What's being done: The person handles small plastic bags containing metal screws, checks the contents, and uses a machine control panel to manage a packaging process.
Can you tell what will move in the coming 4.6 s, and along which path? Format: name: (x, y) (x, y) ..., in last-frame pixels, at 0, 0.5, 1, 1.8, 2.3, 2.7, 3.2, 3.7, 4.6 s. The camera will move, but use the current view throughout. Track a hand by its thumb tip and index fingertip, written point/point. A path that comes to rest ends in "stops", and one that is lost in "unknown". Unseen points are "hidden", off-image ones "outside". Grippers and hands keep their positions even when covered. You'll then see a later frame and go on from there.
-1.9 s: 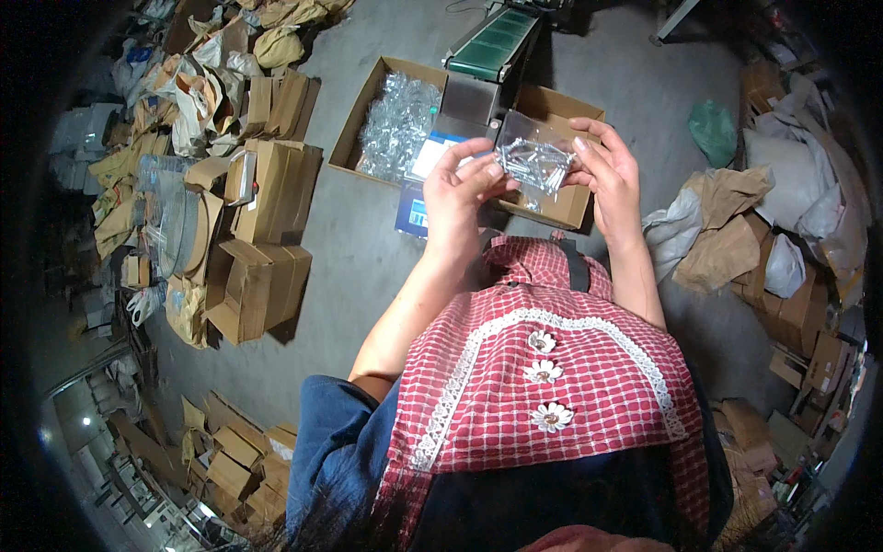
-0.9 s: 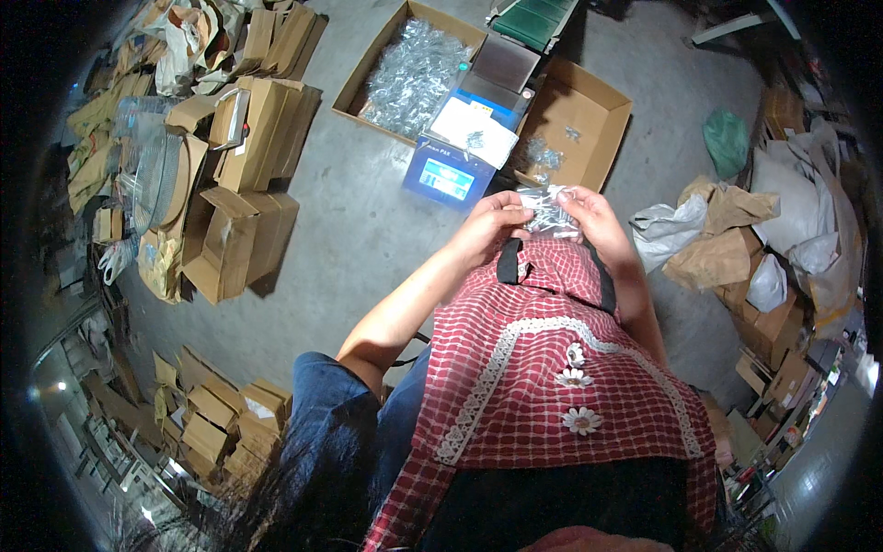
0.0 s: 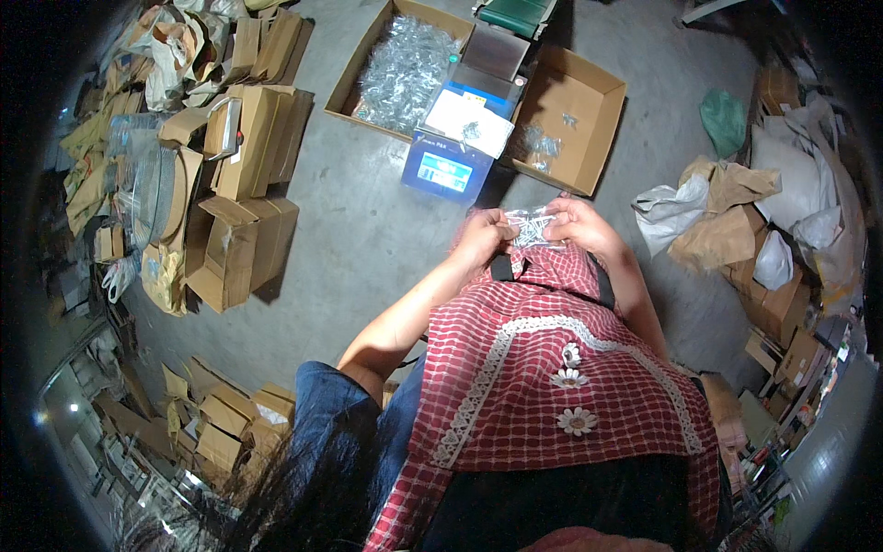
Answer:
small clear bag of screws: (531, 228) (525, 231) (534, 224) (525, 219) (555, 188) (567, 168) (514, 107) (459, 93) (459, 93)
small clear bag of screws: hidden hidden hidden hidden hidden hidden (545, 117) (546, 151) (566, 155)
left hand: (515, 230)/(518, 223) (507, 235)/(517, 221) (516, 224)/(518, 221) (516, 236)/(520, 214) (499, 219)/(497, 210) (524, 206)/(510, 206) (623, 170)/(617, 166) (589, 167)/(578, 163) (562, 152)/(557, 150)
right hand: (547, 231)/(539, 215) (546, 213)/(542, 217) (545, 220)/(540, 215) (538, 223)/(535, 223) (556, 185)/(559, 195) (584, 155)/(579, 160) (534, 95)/(529, 98) (541, 145)/(540, 123) (567, 139)/(564, 139)

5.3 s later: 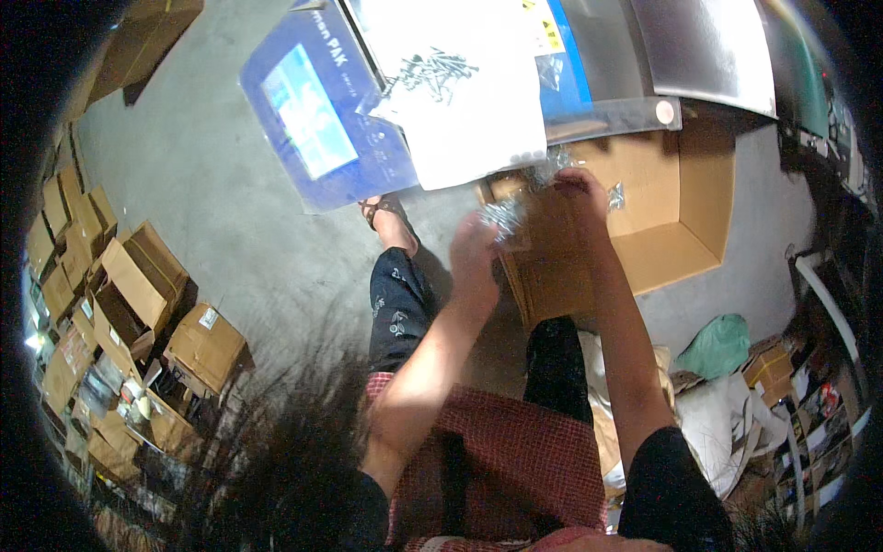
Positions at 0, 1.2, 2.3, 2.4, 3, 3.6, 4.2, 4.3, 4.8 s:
small clear bag of screws: (505, 219) (506, 200) (520, 218) (522, 218) (533, 222) hidden hidden hidden hidden
small clear bag of screws: hidden hidden hidden hidden hidden (564, 194) (610, 53) outside outside
left hand: (489, 227)/(496, 216) (498, 207)/(506, 192) (505, 223)/(510, 209) (505, 223)/(510, 209) (521, 218)/(530, 197) (504, 202)/(510, 199) (558, 252)/(558, 223) (559, 267)/(560, 240) (552, 297)/(564, 263)
right hand: (563, 182)/(559, 174) (566, 152)/(551, 142) (601, 150)/(578, 137) (602, 150)/(578, 137) (565, 233)/(558, 236) (557, 150)/(549, 133) (640, 35)/(601, 20) outside outside

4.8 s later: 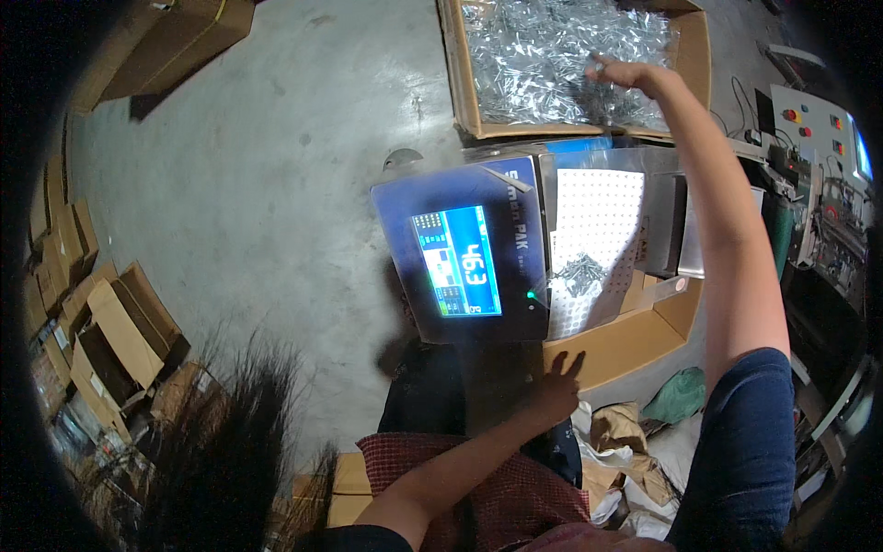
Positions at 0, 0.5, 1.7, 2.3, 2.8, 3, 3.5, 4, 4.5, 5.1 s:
small clear bag of screws: hidden (576, 357) hidden (592, 387) (581, 390) (581, 383) (586, 373) stops
small clear bag of screws: hidden hidden hidden (605, 364) (647, 339) (647, 237) (630, 199) (630, 199) hidden hidden
small clear bag of screws: hidden hidden hidden hidden (594, 319) (594, 319) (548, 292) (590, 336) (660, 336) hidden
left hand: (571, 387)/(580, 362) (586, 351)/(586, 358) (589, 368)/(576, 342) (609, 382)/(603, 350) (598, 380)/(599, 367) (592, 367)/(589, 355) (592, 353)/(588, 339) (593, 356)/(592, 342) (590, 348)/(588, 338) (586, 340)/(584, 333)
right hand: (581, 71)/(586, 59) (658, 321)/(649, 312) (557, 276)/(557, 257) (590, 404)/(588, 364) (661, 353)/(662, 304) (671, 311)/(675, 279) (552, 292)/(554, 277) (586, 341)/(580, 323) (664, 317)/(656, 304) (618, 284)/(611, 270)

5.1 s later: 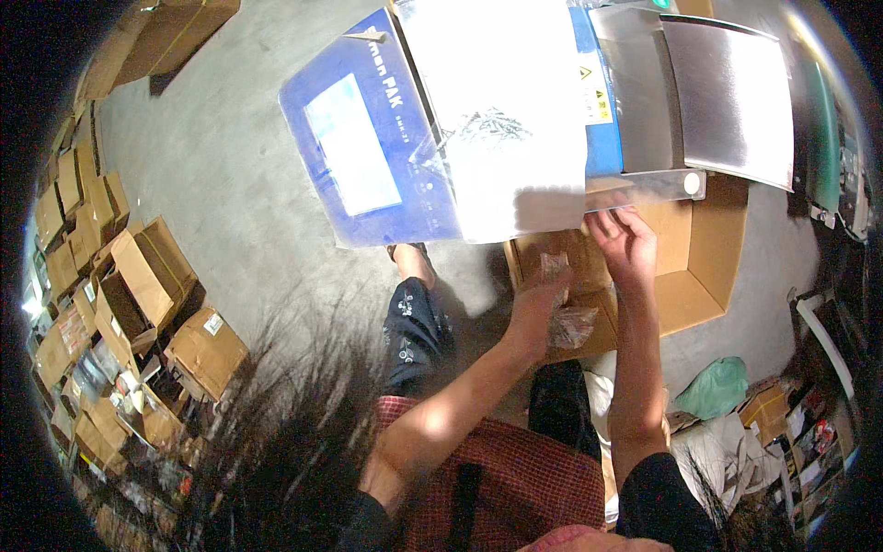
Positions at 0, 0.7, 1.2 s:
small clear bag of screws: (568, 317) (578, 345) (577, 328)
small clear bag of screws: hidden (591, 303) (580, 274)
left hand: (568, 273)/(574, 268) (582, 285)/(597, 293) (589, 286)/(585, 279)

